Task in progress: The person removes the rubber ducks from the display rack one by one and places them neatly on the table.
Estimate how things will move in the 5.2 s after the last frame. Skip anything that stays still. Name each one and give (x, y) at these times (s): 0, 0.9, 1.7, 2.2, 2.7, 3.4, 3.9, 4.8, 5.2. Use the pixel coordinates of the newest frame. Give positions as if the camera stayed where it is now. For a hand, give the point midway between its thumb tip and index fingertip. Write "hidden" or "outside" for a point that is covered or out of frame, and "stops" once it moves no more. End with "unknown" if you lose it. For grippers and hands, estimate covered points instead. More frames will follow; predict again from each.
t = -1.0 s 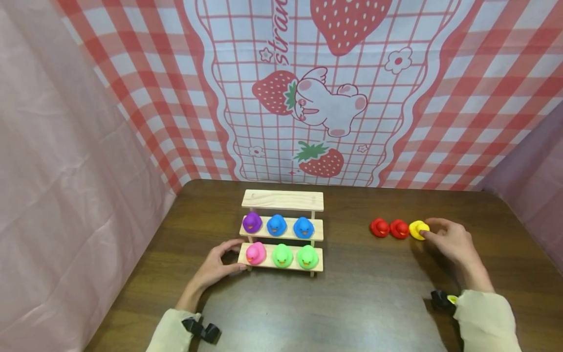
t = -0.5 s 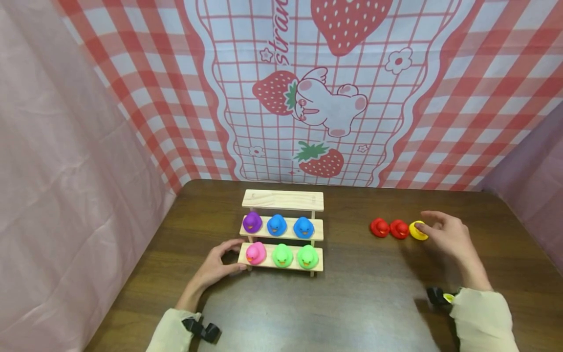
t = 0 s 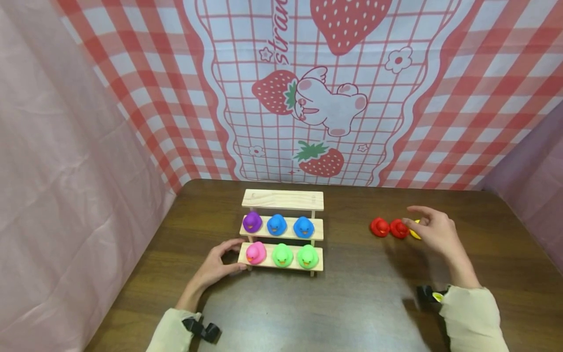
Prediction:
right hand: (413, 214) (384, 213) (361, 214) (346, 213) (330, 215) (311, 224) (309, 227) (310, 227) (314, 225)

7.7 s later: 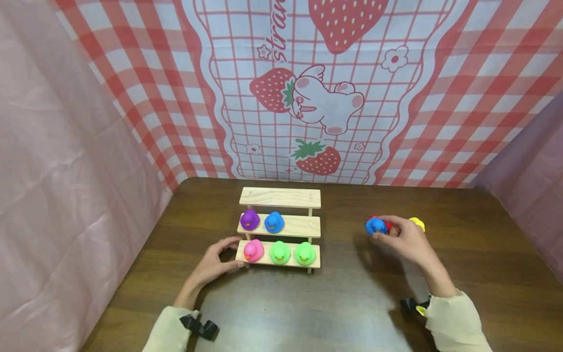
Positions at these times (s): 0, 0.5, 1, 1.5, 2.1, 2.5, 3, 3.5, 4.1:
blue rubber duck: (376, 227) (380, 234) (381, 239) (379, 242) stops
right hand: (383, 227) (387, 234) (388, 238) (387, 241) (386, 242) (391, 237) (389, 231) (364, 224) (315, 222)

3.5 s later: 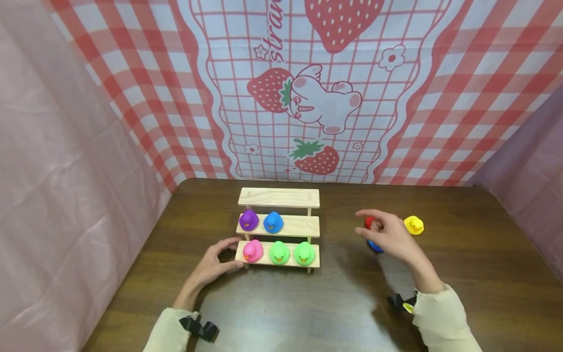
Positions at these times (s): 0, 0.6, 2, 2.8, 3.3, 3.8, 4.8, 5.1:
blue rubber duck: (274, 223) (274, 223) (274, 223) (273, 223) (273, 223) (274, 222) (288, 224) (295, 225)
right hand: (363, 223) (313, 221) (279, 222) (277, 222) (277, 222) (278, 223) (291, 224) (298, 226)

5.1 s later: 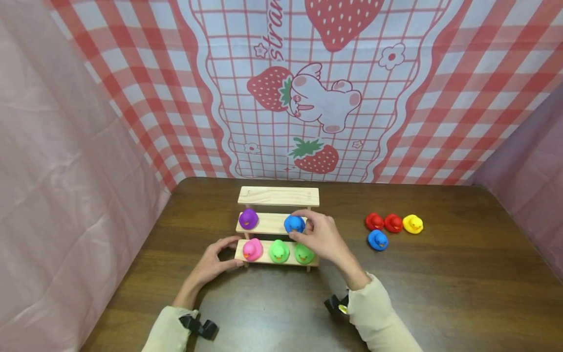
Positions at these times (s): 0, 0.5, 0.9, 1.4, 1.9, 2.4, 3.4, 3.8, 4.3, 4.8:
blue rubber duck: (295, 224) (309, 224) (325, 222) (340, 223) (358, 224) (376, 226) (400, 236) (399, 239) stops
right hand: (298, 225) (314, 223) (329, 222) (345, 223) (363, 225) (381, 225) (406, 234) (406, 239) stops

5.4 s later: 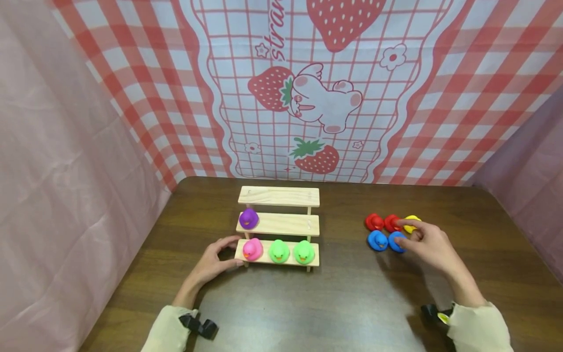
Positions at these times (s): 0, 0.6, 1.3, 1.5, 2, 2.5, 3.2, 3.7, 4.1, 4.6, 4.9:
right hand: (402, 231) (373, 220) (343, 218) (334, 218) (317, 219) (302, 218) (282, 218) (270, 217) (263, 216) (257, 217) (254, 218)

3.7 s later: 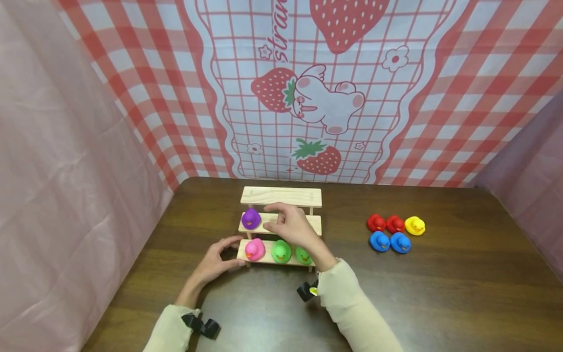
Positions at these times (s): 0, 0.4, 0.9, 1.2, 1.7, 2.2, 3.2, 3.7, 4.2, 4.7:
purple rubber duck: (251, 219) (251, 219) (251, 219) (250, 219) (251, 219) (255, 219) (266, 219) (275, 218) (285, 218) (295, 219)
right hand: (272, 217) (265, 216) (259, 217) (257, 218) (256, 219) (258, 218) (270, 221) (279, 221) (289, 220) (299, 220)

